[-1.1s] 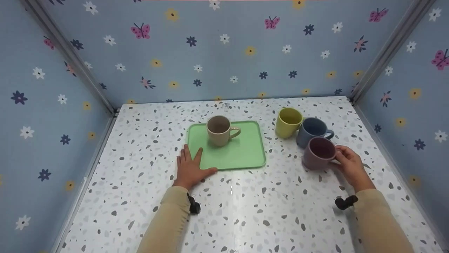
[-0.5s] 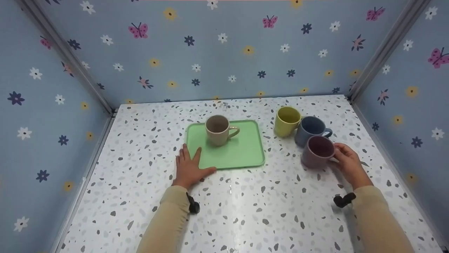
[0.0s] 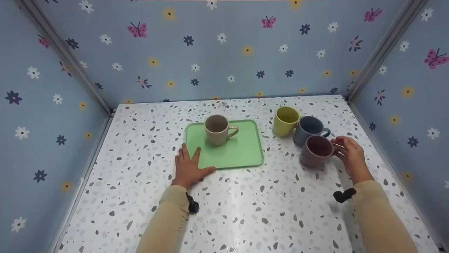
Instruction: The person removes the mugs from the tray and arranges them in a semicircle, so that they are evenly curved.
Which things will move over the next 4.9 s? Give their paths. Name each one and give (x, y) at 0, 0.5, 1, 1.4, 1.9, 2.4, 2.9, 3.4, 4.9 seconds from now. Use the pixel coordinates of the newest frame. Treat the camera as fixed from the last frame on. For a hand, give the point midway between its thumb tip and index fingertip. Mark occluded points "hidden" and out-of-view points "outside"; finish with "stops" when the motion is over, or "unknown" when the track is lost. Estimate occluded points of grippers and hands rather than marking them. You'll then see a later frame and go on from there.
beige mug: (217, 130) (217, 130) (217, 130) (217, 130) (217, 130) (217, 130) (216, 130) (216, 130) (232, 129)
right hand: (334, 135) (327, 114) (293, 104) (269, 107) (245, 115) (232, 118) (223, 124) (224, 125) (241, 124)

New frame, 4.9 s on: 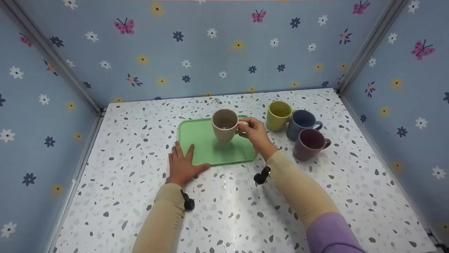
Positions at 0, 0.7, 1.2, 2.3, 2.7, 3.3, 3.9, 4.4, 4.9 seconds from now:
beige mug: (225, 125) (235, 129) (246, 133) (271, 144) (276, 149) (279, 153) (279, 157) (283, 159) (287, 159)
right hand: (234, 120) (244, 124) (255, 129) (280, 142) (286, 148) (288, 150) (287, 154) (291, 156) (295, 156)

